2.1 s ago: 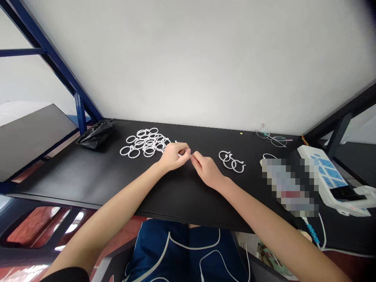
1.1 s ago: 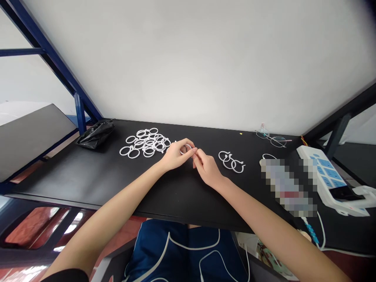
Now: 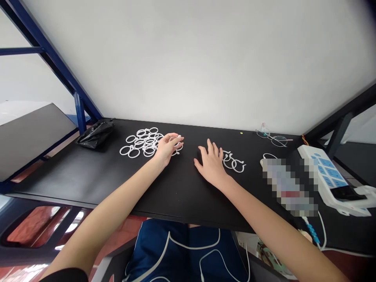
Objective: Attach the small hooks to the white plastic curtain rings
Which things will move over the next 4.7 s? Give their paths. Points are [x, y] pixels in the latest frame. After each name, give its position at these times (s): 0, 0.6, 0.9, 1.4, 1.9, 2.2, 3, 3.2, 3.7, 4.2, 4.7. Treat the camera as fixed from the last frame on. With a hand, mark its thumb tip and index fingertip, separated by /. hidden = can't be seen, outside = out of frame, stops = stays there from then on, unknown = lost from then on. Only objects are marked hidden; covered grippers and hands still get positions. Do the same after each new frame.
white plastic curtain ring: [225, 156] [206, 153] [196, 154] [197, 155] [198, 155] [194, 156] [192, 156] [192, 155] stops
white plastic curtain ring: [230, 162] [216, 156] [207, 154] [207, 153] hidden hidden hidden hidden [207, 151] [204, 151] hidden
white plastic curtain ring: [238, 166] [238, 166] [238, 166] [238, 166] [238, 166] [238, 166] [238, 166] [238, 166] [238, 166] [216, 154] [212, 154]
left hand: [183, 137]/[177, 137] [184, 146]/[187, 147] [180, 145]/[182, 147] [176, 142]/[179, 145] [196, 162]/[195, 159] [196, 161]/[190, 159] [191, 161]/[189, 159] [191, 160]/[189, 158] [193, 159]/[188, 156] [193, 158]/[189, 156] [198, 158]/[194, 153]
right hand: [196, 158]/[199, 149] [195, 160]/[188, 157] [199, 162]/[186, 162] [199, 159]/[190, 158] [206, 159]/[195, 151] [205, 157]/[195, 150] [206, 157]/[196, 152] [202, 156]/[196, 153] [203, 160]/[211, 150] [196, 163]/[199, 148] [200, 156]/[194, 149]

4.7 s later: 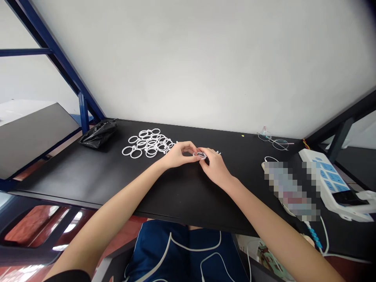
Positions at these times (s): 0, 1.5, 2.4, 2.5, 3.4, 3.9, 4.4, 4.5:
left hand: [201, 160]/[196, 155] [195, 147]/[193, 148] [198, 149]/[196, 154] [194, 146]/[193, 156] [190, 144]/[190, 157] [191, 144]/[189, 157] [191, 144]/[192, 157] [193, 145]/[193, 157]
right hand: [202, 157]/[196, 150] [194, 159]/[194, 158] [195, 159]/[194, 161] [194, 160]/[193, 162] [192, 162]/[192, 169] [192, 163]/[193, 169] [193, 161]/[193, 166] [192, 160]/[193, 165]

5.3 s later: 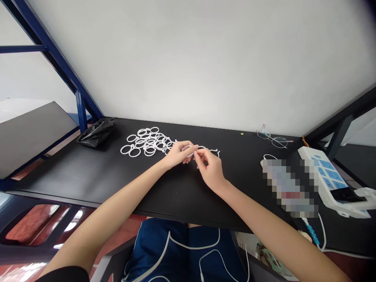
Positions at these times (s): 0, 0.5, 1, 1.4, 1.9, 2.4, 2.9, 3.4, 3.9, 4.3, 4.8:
white plastic curtain ring: [188, 151] [187, 151] [188, 150] [189, 147] [175, 140] [173, 138] [177, 136] hidden hidden hidden hidden
white plastic curtain ring: [201, 150] [201, 150] [201, 150] [201, 150] [201, 150] [201, 150] [201, 150] [202, 151] [198, 153] [193, 157] [193, 157]
left hand: [199, 146]/[194, 154] [200, 154]/[195, 154] [198, 150]/[196, 153] [198, 150]/[196, 150] [185, 133]/[181, 139] [173, 131]/[171, 130] [183, 140]/[184, 127] [178, 143]/[175, 142] [183, 144]/[186, 142] [185, 149]/[192, 148] [184, 156]/[193, 157]
right hand: [196, 154]/[193, 156] [197, 155]/[195, 156] [196, 154]/[196, 156] [197, 154]/[196, 153] [191, 159]/[189, 155] [189, 165]/[189, 158] [189, 165]/[188, 159] [189, 164]/[188, 160] [192, 163]/[187, 161] [195, 161]/[190, 164] [197, 160]/[191, 163]

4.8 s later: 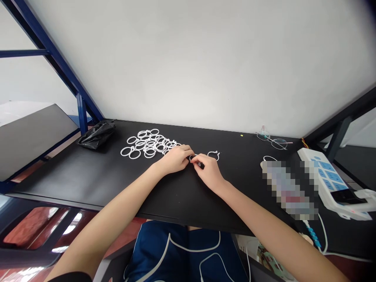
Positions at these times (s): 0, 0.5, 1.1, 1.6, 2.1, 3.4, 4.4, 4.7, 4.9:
left hand: [184, 158]/[193, 159] [188, 158]/[193, 160] [191, 159]/[194, 157] [193, 159]/[200, 150] [192, 157]/[198, 150] [190, 155]/[197, 149] [187, 163]/[188, 166] [186, 164]/[187, 168] [185, 165]/[186, 168]
right hand: [197, 162]/[191, 165] [197, 163]/[191, 165] [198, 155]/[193, 156] [200, 153]/[200, 153] [204, 152]/[200, 152] [196, 156]/[195, 158] [191, 160]/[196, 167] stops

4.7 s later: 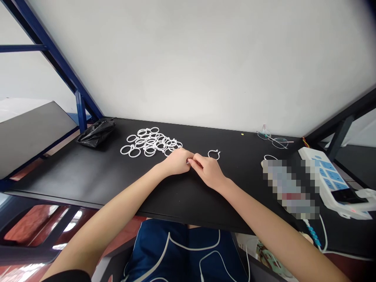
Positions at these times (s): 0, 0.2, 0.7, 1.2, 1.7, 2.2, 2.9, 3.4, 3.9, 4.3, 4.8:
white plastic curtain ring: [213, 155] [213, 155] [213, 155] [213, 155] [213, 155] [213, 155] hidden hidden [203, 159] stops
left hand: [186, 163]/[187, 167] [186, 163]/[186, 167] [185, 163]/[185, 166] [188, 162]/[188, 166] [193, 158]/[190, 161] [190, 157]/[189, 158] stops
right hand: [191, 160]/[198, 169] [190, 160]/[197, 169] [191, 160]/[198, 169] [191, 159]/[196, 168] [194, 155]/[195, 157] [196, 157]/[196, 154] [203, 160]/[191, 158] stops

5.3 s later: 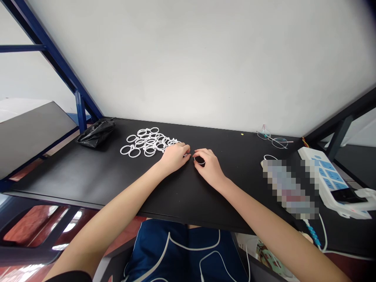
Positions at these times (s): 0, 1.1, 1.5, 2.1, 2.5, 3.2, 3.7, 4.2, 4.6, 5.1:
white plastic curtain ring: [200, 159] [194, 155] [194, 154] [194, 153] [193, 152] [191, 157] [190, 157] [190, 158] [189, 157] [187, 155]
left hand: [188, 154]/[188, 155] [187, 152]/[186, 154] [185, 151]/[186, 154] [191, 152]/[191, 152] [192, 153]/[190, 155] [190, 157]/[195, 157] [191, 158]/[193, 157] [188, 157]/[188, 160] stops

